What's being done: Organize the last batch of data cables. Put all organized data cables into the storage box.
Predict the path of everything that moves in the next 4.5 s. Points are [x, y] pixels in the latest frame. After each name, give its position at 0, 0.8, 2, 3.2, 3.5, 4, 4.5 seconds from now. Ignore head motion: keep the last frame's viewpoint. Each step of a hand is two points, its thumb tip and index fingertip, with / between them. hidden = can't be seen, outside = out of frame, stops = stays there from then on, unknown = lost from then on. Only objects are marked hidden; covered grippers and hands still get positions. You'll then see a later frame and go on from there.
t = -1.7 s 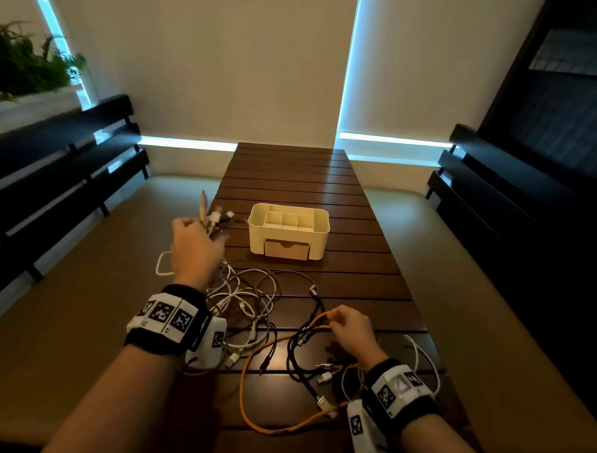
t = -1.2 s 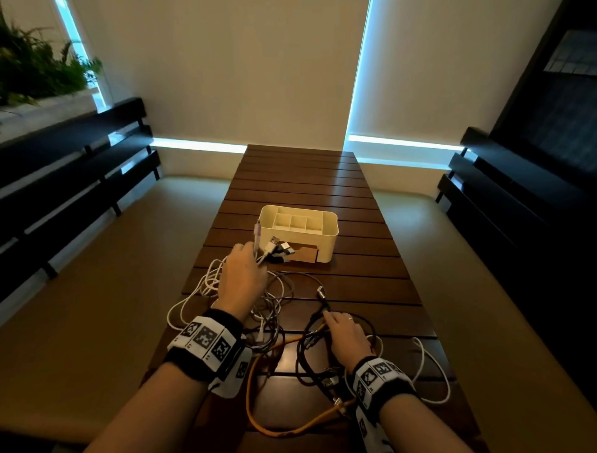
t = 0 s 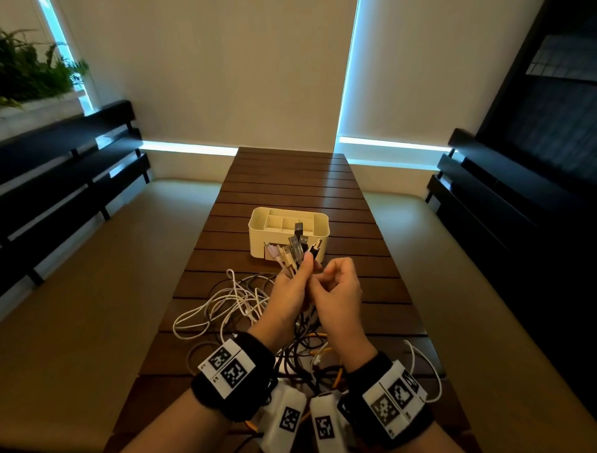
bundle of data cables: [295, 271] [290, 269] [296, 280] [293, 286] [291, 282] [244, 251] [210, 242]
orange data cable: [336, 374] [336, 374] [328, 326] [305, 293] [299, 285] [291, 265] [275, 264]
left hand: [311, 253]/[326, 266] [287, 230]/[308, 257] [314, 282]/[309, 290] [316, 281]/[310, 292] [318, 273]/[315, 279] [264, 223]/[269, 224] [225, 208]/[227, 213]
right hand: [309, 274]/[322, 274] [298, 280]/[299, 286] [318, 283]/[316, 295] [312, 292]/[310, 307] [313, 284]/[302, 292] [304, 305]/[301, 304] [315, 315]/[313, 317]

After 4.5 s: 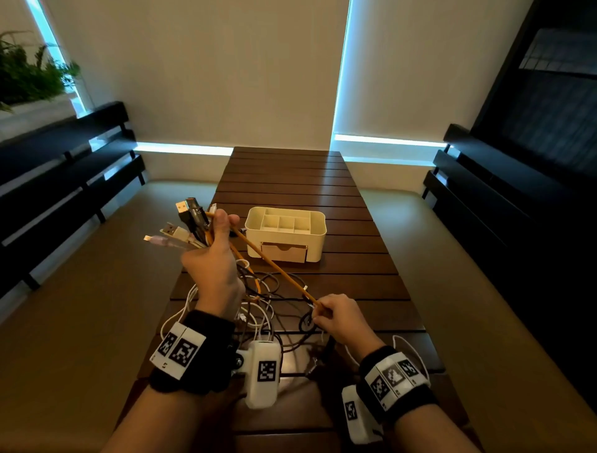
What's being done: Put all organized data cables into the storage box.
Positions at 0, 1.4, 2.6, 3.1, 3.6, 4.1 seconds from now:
bundle of data cables: [205, 243] [282, 284] [261, 270] [283, 279] [272, 277] [284, 272]
orange data cable: [271, 264] [277, 238] [268, 321] [262, 353] [275, 365] [277, 365]
white data cable: [410, 347] [339, 344] [335, 302] [334, 311] [328, 338] [300, 258]
left hand: [220, 208]/[222, 213] [302, 275]/[313, 285] [261, 274]/[266, 263] [287, 276]/[290, 270] [284, 266]/[279, 259] [302, 254]/[316, 273]
right hand: [313, 314]/[311, 316] [325, 292]/[325, 298] [383, 249]/[386, 241] [333, 254]/[327, 256] [312, 275]/[302, 253] [303, 270]/[298, 272]

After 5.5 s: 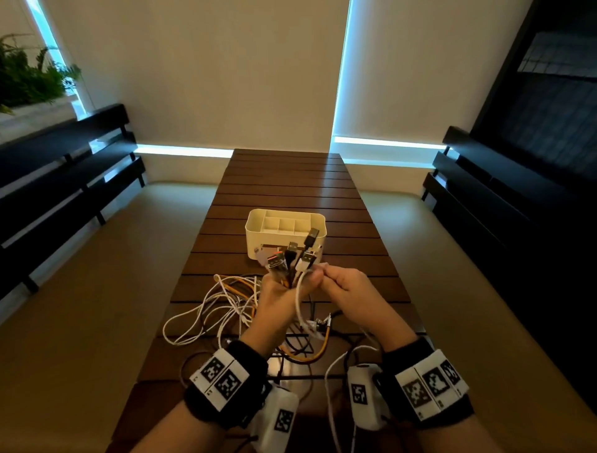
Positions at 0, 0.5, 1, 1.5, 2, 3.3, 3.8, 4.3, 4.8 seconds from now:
bundle of data cables: [289, 276] [196, 276] [296, 279] [256, 296] [235, 296] [276, 269] [280, 264] [333, 251] [280, 228]
orange data cable: [303, 360] [270, 335] [293, 366] [289, 363] [278, 351] hidden hidden hidden [290, 244]
white data cable: [300, 308] [256, 268] [334, 283] [306, 271] [272, 254] hidden hidden hidden hidden
black data cable: [358, 358] [358, 358] [358, 358] [358, 358] [358, 358] [304, 307] [359, 313] [366, 308] [296, 232]
left hand: [321, 273]/[323, 265] [117, 206]/[124, 208] [323, 287]/[317, 286] [255, 242]/[255, 242] [225, 247]/[235, 253] [293, 254]/[304, 252] [304, 253]/[314, 259] [341, 251]/[341, 256] [222, 111]/[239, 154]
right hand: [315, 273]/[303, 276] [368, 314]/[373, 331] [340, 281]/[339, 296] [348, 293]/[348, 303] [355, 310]/[354, 313] [299, 278]/[300, 266] [290, 285]/[287, 267] [290, 284]/[288, 258] [300, 289]/[300, 291]

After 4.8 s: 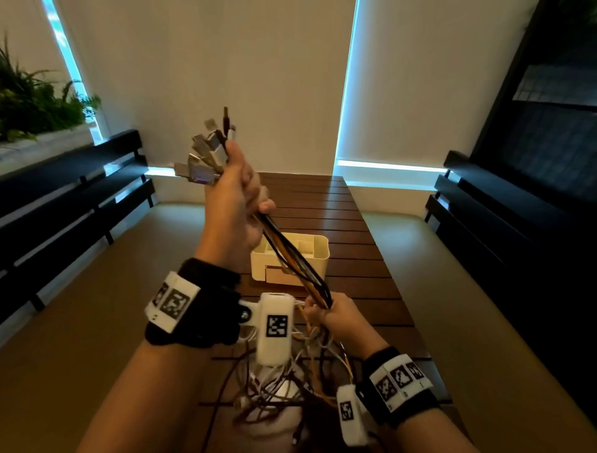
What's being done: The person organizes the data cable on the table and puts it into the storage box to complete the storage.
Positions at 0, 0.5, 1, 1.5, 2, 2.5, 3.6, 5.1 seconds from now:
bundle of data cables: [285, 250] [283, 204] [309, 332] [292, 342] [289, 244] [300, 219] [310, 143] [280, 116]
orange data cable: [294, 266] [279, 212] hidden hidden hidden hidden [311, 271] [299, 223]
black data cable: [298, 257] [314, 195] hidden hidden hidden [345, 239] [334, 176] hidden
left hand: [233, 145]/[247, 183] [174, 127]/[199, 163] [328, 325]/[314, 327] [318, 306]/[317, 313] [261, 192]/[263, 206] [283, 155]/[282, 173] [314, 64]/[309, 74] [269, 6]/[265, 17]
right hand: [303, 310]/[303, 313] [375, 219]/[369, 213] [313, 307]/[311, 297] [316, 300]/[311, 286] [311, 290]/[316, 269] [349, 274]/[345, 272] [344, 235]/[329, 243] [336, 287]/[336, 270]

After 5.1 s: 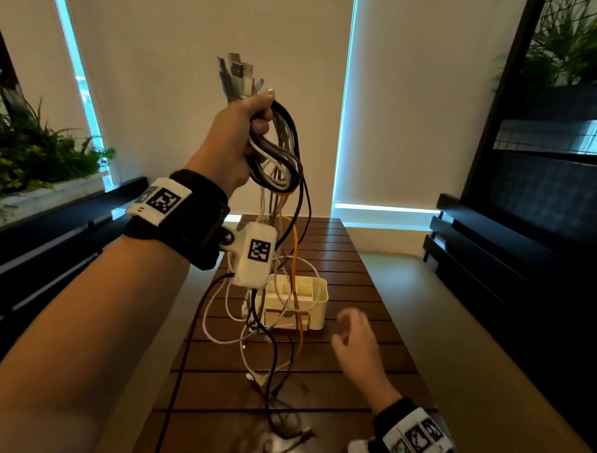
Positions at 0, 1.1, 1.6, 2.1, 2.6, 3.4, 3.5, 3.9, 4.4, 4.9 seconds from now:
bundle of data cables: [278, 177] [280, 181] [273, 159] [307, 160] [270, 142] [277, 146] [274, 141] [251, 139] [276, 126] [298, 139]
orange data cable: [295, 271] [308, 292] hidden hidden hidden [302, 274] [299, 276] [260, 297] hidden hidden
black data cable: hidden [277, 288] [280, 269] [284, 250] [287, 232] [280, 264] [277, 261] hidden hidden hidden
left hand: [270, 95]/[266, 105] [263, 110]/[261, 120] [260, 72]/[256, 86] [315, 77]/[309, 85] [236, 38]/[233, 50] [258, 53]/[262, 60] [249, 46]/[250, 55] [232, 49]/[235, 61] [281, 35]/[282, 54] [278, 34]/[282, 54]
right hand: [333, 332]/[332, 314] [341, 354]/[347, 379] [346, 392]/[351, 387] [268, 242]/[292, 215] [310, 334]/[312, 293] [309, 386]/[344, 318] [319, 396]/[347, 320] [355, 399]/[369, 384] [286, 300]/[311, 267] [324, 288]/[326, 293]

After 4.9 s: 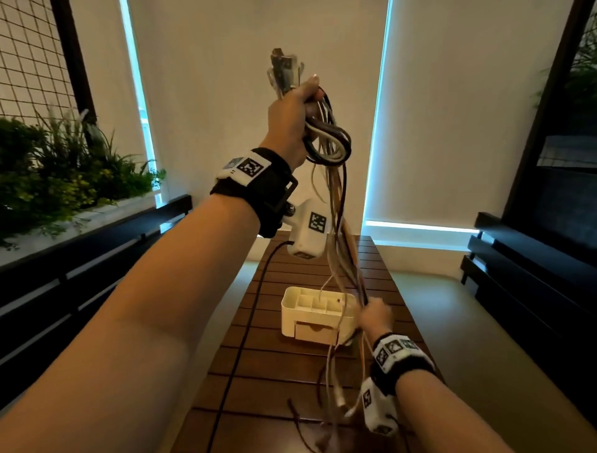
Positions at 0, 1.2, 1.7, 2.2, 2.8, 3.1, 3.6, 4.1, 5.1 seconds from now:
bundle of data cables: [331, 163] [312, 335] [341, 295] [335, 319] [335, 322] [338, 344] [345, 347] [345, 348] [337, 364]
orange data cable: hidden [357, 374] [349, 369] [364, 392] hidden hidden hidden hidden hidden
left hand: [316, 81]/[320, 97] [335, 295]/[322, 284] [349, 266]/[350, 261] [328, 247]/[331, 272] [329, 266]/[337, 282] [357, 293]/[353, 302] [370, 313]/[371, 315] [372, 312]/[371, 311] [355, 308]/[358, 307]
right hand: [353, 302]/[356, 308] [378, 291]/[388, 272] [388, 257]/[381, 246] [332, 352]/[335, 354] [330, 342]/[322, 326] [346, 267]/[347, 251] [346, 280]/[340, 267] [352, 283]/[352, 278] [331, 287]/[328, 278]

